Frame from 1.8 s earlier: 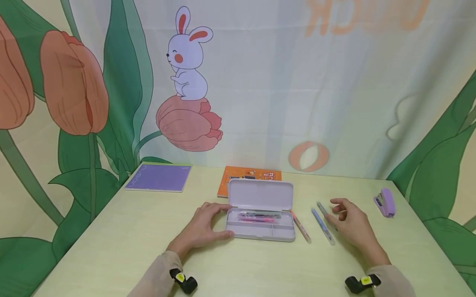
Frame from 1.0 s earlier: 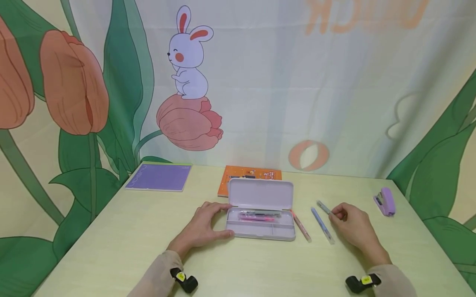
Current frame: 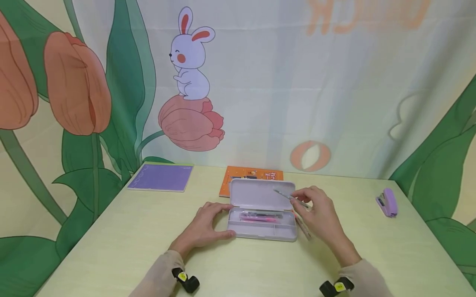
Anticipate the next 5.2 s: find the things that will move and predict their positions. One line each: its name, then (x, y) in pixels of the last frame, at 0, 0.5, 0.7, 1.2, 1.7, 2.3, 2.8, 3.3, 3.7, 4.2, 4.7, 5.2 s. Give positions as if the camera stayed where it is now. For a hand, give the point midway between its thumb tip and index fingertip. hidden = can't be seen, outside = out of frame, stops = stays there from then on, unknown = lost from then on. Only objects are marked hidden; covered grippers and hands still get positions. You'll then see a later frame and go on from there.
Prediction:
grey pen: (292, 199) (263, 210) (260, 215) (257, 229) (257, 231) (257, 231) (256, 231) (253, 231) stops
right hand: (288, 195) (262, 206) (258, 212) (256, 217) (263, 209) (274, 211) (274, 220) (272, 219) (291, 202) (318, 192) (314, 203) (314, 216)

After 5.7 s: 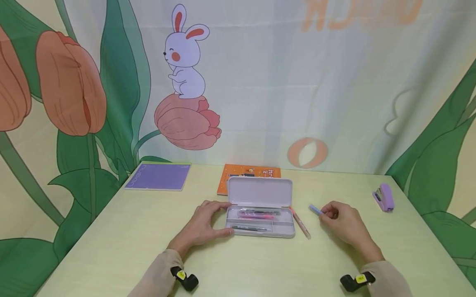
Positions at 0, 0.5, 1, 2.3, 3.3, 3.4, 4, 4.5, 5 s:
blue pen: (324, 216) (320, 201) (288, 199) (250, 224) stops
orange pen: (300, 223) (300, 223) (300, 223) (300, 223) (300, 223) (300, 223) (300, 221) (303, 218) (309, 217)
right hand: (314, 210) (311, 196) (279, 193) (250, 212) (294, 197) (294, 199) (292, 207) (295, 211) (300, 211)

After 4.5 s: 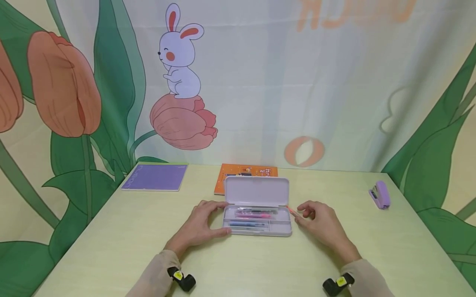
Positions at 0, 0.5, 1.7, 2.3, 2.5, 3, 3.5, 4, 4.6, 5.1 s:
orange pen: (300, 217) (305, 215) (289, 205) (253, 213) (250, 217) (247, 226) stops
right hand: (292, 209) (297, 210) (280, 201) (249, 210) (245, 214) (244, 214) (264, 197) (286, 190) (284, 203) (282, 206)

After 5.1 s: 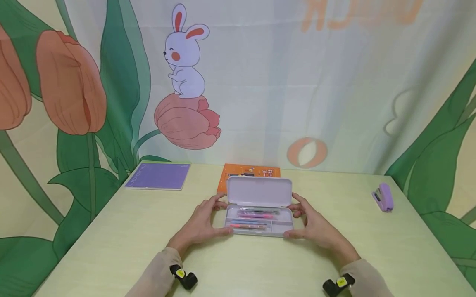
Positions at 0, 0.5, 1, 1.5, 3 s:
right hand: (284, 207) (284, 208) (284, 211) (281, 217) unknown

